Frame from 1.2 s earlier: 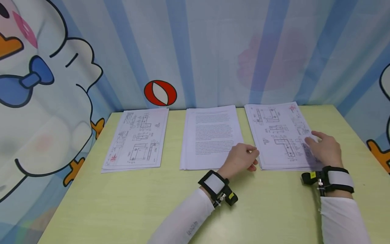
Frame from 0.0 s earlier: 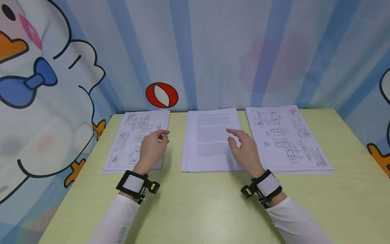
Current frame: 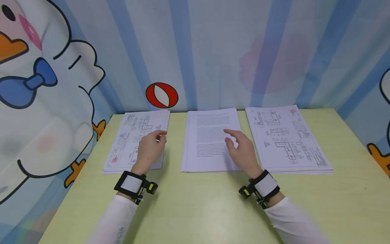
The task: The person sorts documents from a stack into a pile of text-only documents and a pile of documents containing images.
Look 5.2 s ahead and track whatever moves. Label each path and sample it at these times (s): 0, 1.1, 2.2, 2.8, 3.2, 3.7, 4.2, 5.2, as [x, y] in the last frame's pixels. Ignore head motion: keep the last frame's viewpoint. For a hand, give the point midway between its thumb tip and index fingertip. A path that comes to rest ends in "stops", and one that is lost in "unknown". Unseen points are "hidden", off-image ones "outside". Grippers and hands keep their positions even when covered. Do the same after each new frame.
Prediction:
technical drawing sheet with red stamp: [136, 138] [136, 138] [145, 139] [154, 137] [161, 128] [174, 120] [203, 115] [276, 118]
left hand: [168, 133] [130, 150] [136, 151] [146, 150] [140, 143] [159, 138] [186, 133] [248, 144]
right hand: [223, 133] [172, 143] [167, 144] [170, 144] [178, 139] [196, 135] [225, 128] unknown

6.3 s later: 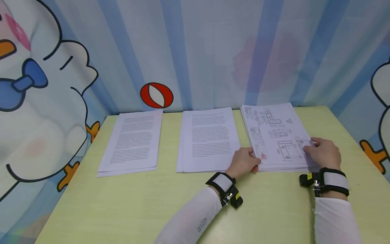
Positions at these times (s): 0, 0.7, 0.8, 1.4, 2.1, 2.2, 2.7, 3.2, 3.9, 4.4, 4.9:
text-only sheet: [132, 140] [132, 140] [132, 140] [132, 140] [132, 140] [132, 140] [136, 141] [138, 141] [151, 134] [163, 120] [195, 119]
left hand: [255, 158] [215, 131] [203, 129] [152, 130] [122, 150] [123, 151] [126, 152] [130, 152] [140, 149] [147, 136] [176, 133]
right hand: [301, 141] [266, 124] [256, 124] [214, 130] [171, 140] [167, 142] [160, 143] [163, 143] [170, 142] [186, 133] [217, 131]

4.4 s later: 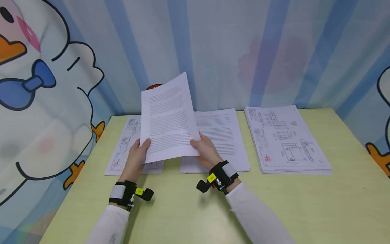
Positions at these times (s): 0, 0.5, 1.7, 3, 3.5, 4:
text-only sheet: [169, 121] [200, 120] [212, 139] stops
technical drawing sheet with red stamp: [129, 141] [129, 141] [129, 141] [129, 141] [140, 146] [144, 144]
left hand: [151, 136] [180, 134] [187, 148] [129, 142] [124, 150] [131, 151]
right hand: [190, 134] [220, 132] [235, 145] [188, 138] [166, 146] [161, 147]

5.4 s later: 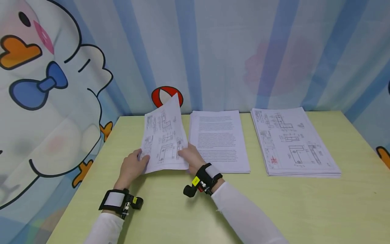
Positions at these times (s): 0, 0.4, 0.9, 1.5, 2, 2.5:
technical drawing sheet with red stamp: [164, 137] [173, 126] [204, 119] [256, 114] [287, 125] [291, 139]
left hand: [148, 150] [156, 141] [185, 133] [232, 139] [255, 148] [265, 163]
right hand: [178, 144] [190, 138] [223, 131] [276, 127] [303, 133] [313, 141]

